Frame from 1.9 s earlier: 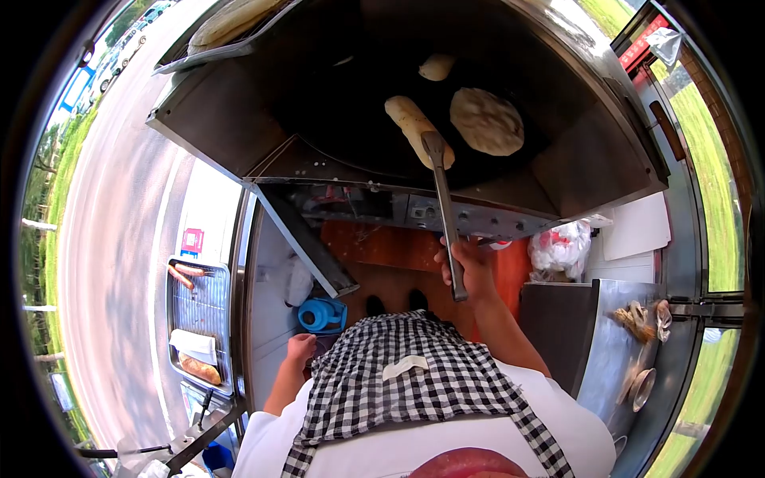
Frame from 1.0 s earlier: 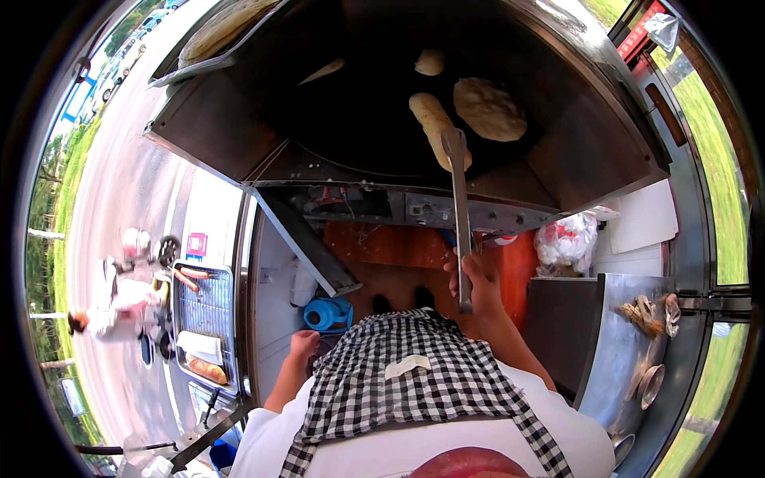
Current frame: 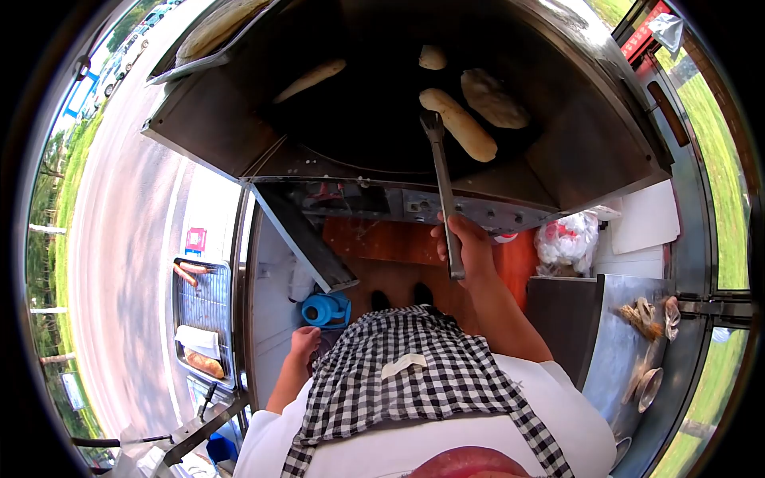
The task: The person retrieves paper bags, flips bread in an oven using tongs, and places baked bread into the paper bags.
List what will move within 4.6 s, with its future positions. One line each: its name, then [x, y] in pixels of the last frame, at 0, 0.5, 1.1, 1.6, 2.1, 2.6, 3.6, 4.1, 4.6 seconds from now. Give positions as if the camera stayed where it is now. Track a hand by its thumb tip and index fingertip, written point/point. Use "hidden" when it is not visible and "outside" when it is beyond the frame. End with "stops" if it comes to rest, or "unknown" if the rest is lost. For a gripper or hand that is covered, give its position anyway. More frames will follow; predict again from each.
metal tongs: [445, 195] [425, 181] [393, 157] [353, 173] [326, 141] [322, 206] [198, 302] [215, 311] [365, 196]
long bread roll: [311, 80] [311, 80] [311, 80] [311, 80] [272, 121] [234, 205] [187, 317] [194, 305] [194, 305]
left hand: [319, 328]/[320, 330] [321, 338]/[321, 339] [326, 346]/[326, 347] [336, 358]/[336, 359] [350, 372]/[351, 372] [346, 386]/[350, 386] [350, 419]/[352, 420] [335, 402]/[338, 402] [333, 368]/[335, 367]
right hand: [453, 219]/[442, 218] [438, 207]/[425, 208] [409, 194]/[402, 206] [363, 189]/[362, 198] [329, 151]/[331, 162] [343, 224]/[338, 224] [208, 300]/[214, 299] [239, 318]/[245, 317] [399, 228]/[391, 230]

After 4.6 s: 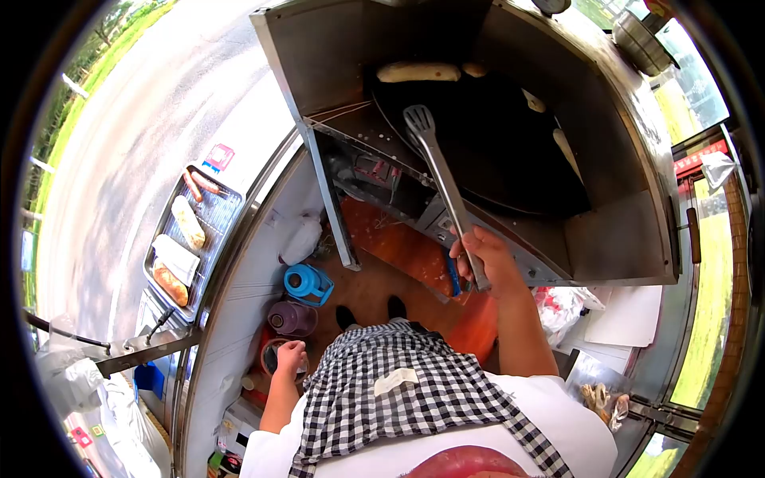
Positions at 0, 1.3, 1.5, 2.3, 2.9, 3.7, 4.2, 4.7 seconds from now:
metal tongs: [447, 194] [475, 179] [476, 180] [460, 162] [434, 163] [476, 197] [480, 200] [521, 218]
long bread roll: [418, 73] [418, 73] [418, 73] [418, 73] [432, 100] [461, 120] [469, 127] [517, 151]
left hand: [303, 344]/[305, 345] [317, 358]/[318, 359] [318, 357]/[319, 358] [318, 362]/[319, 362] [307, 358]/[308, 359] [294, 340]/[295, 341] [294, 347]/[294, 348] [297, 339]/[298, 341]
right hand: [467, 235]/[453, 234] [483, 204]/[469, 210] [484, 206]/[469, 212] [468, 182]/[454, 190] [441, 181]/[430, 187] [476, 224]/[467, 229] [480, 220]/[472, 221] [514, 244]/[510, 247]

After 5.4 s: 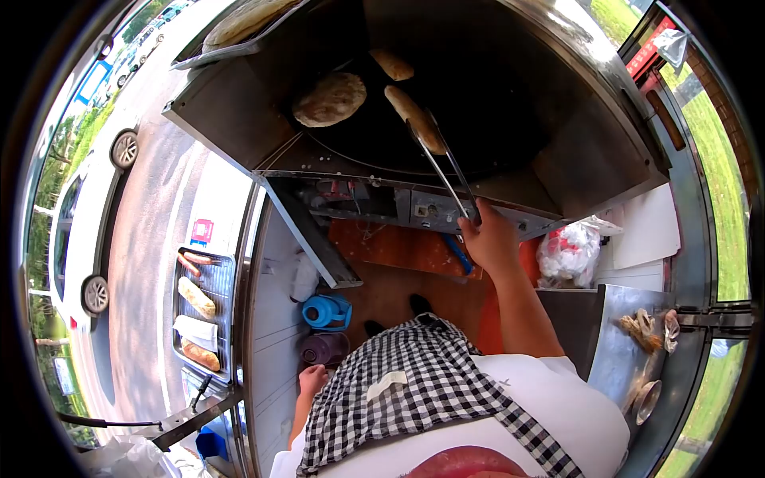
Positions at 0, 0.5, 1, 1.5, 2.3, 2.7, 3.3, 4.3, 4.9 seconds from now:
metal tongs: [446, 171] [485, 183] [468, 179] [415, 190] [239, 292] [214, 313] [210, 297] [446, 186] [478, 183]
long bread roll: [415, 118] [484, 86] stops
round flatbread: [330, 99] [330, 99] [330, 99] [330, 99] [330, 99] [330, 99] [330, 99] [330, 99] [416, 124]
left hand: [322, 364]/[323, 366] [325, 363]/[326, 364] [326, 362]/[328, 363] [328, 377]/[330, 378] [332, 395]/[336, 396] [336, 407]/[340, 409] [318, 406]/[322, 406] [306, 357]/[309, 357] [320, 353]/[321, 354]
right hand: [464, 220]/[477, 205] [487, 206]/[483, 208] [473, 213]/[466, 214] [430, 218]/[422, 217] [267, 310]/[274, 302] [237, 320]/[242, 305] [231, 308]/[236, 294] [458, 219]/[452, 216] [495, 210]/[483, 209]

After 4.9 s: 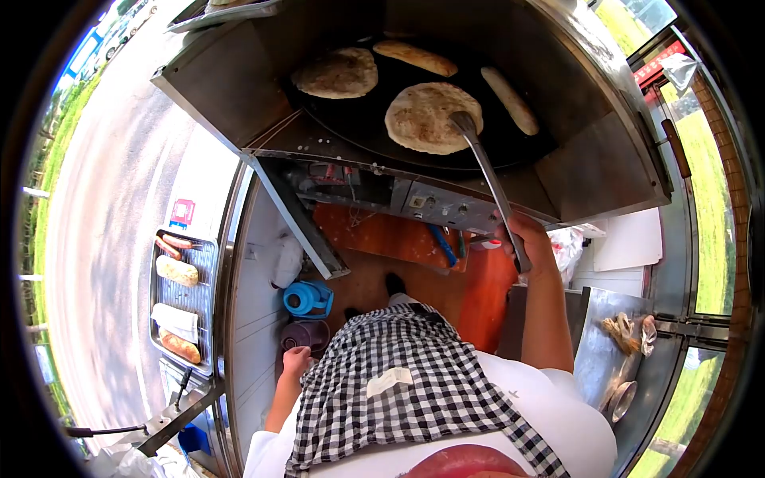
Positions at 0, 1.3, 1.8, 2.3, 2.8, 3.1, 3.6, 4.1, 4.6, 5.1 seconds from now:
metal tongs: [495, 189] [441, 110] [434, 94] [437, 143] [230, 267] [198, 319] [200, 345] [215, 328] [225, 307] [389, 191]
long golden bread roll: [415, 56] [415, 56] [421, 55] [416, 71] [204, 198] [179, 274] [188, 298] [174, 299] stops
round flatbread: [434, 118] [497, 121] stops
left hand: [308, 347]/[309, 348] [304, 353]/[305, 353] [304, 357]/[305, 358] [306, 356]/[308, 358] [310, 386]/[313, 387] [315, 409]/[319, 410] [309, 410]/[312, 411] [295, 392]/[298, 392] [311, 398]/[312, 399] [289, 357]/[291, 356]
right hand: [510, 218]/[497, 215] [444, 121]/[437, 130] [437, 103]/[432, 109] [451, 165]/[435, 163] [255, 284]/[250, 283] [210, 325]/[211, 330] [211, 352]/[219, 356] [226, 335]/[233, 339] [256, 324]/[257, 324] [409, 233]/[394, 227]

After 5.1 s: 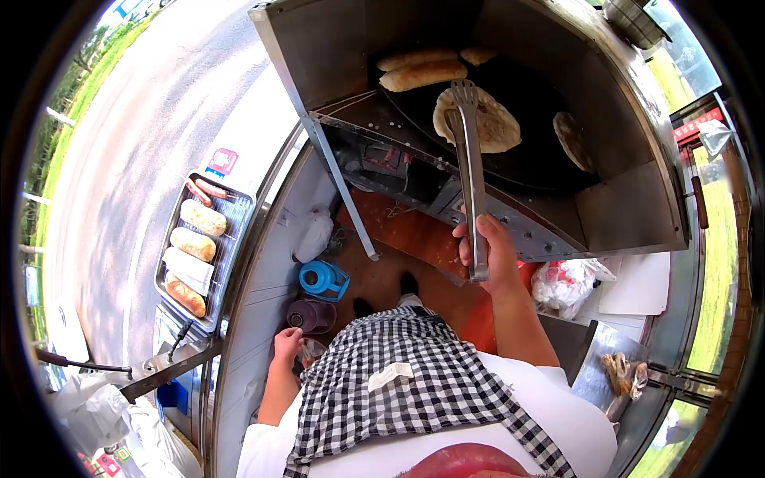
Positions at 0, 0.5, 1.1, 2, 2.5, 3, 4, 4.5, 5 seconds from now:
metal tongs: [470, 177] [462, 163] [449, 142] [231, 237] [221, 231] [335, 190] [498, 186] [505, 192] [494, 202]
long golden bread roll: [423, 76] [423, 76] [433, 89] [211, 222] [195, 225] stops
left hand: [301, 330]/[302, 329] [313, 338]/[313, 340] [319, 353]/[320, 354] [324, 382]/[327, 384] [327, 389]/[329, 390] [312, 355]/[315, 355] [339, 344]/[341, 345] [347, 342]/[345, 341] [335, 334]/[333, 332]
right hand: [483, 217]/[464, 211] [475, 188]/[461, 190] [457, 159]/[445, 160] [253, 239]/[254, 243] [236, 236]/[240, 238] [376, 231]/[361, 225] [507, 225]/[486, 221] [509, 230]/[491, 225] [502, 241]/[484, 235]

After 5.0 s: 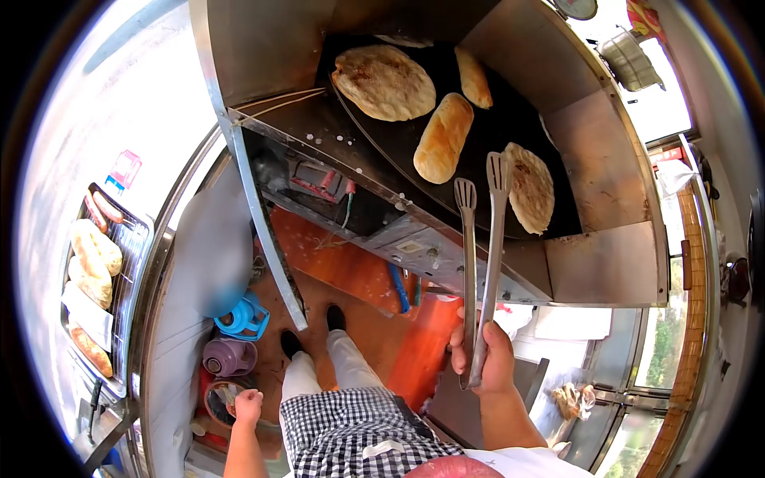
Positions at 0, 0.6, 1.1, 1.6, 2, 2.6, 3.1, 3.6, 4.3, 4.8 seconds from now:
metal tongs: [480, 269] [460, 240] [506, 252] [498, 243] [514, 278] [526, 253] [516, 261] [151, 334] [150, 372] [198, 414]
long golden bread roll: [443, 137] [460, 141] [495, 151] [508, 166] [524, 176] [531, 176] [519, 145] [117, 221] [112, 256] [112, 256]
left hand: [261, 393]/[258, 390] [242, 397]/[244, 399] [247, 391]/[249, 393] [240, 384]/[240, 381] [250, 385]/[251, 384] [254, 375]/[252, 374] [252, 410]/[252, 411] [230, 442]/[233, 442] [262, 465]/[263, 464] outside
right hand: [490, 325]/[462, 310] [473, 275]/[445, 272] [519, 284]/[492, 271] [506, 276]/[483, 270] [525, 318]/[496, 310] [531, 280]/[512, 272] [518, 310]/[497, 293] [185, 368]/[176, 362] [173, 386]/[177, 388] [275, 450]/[253, 432]

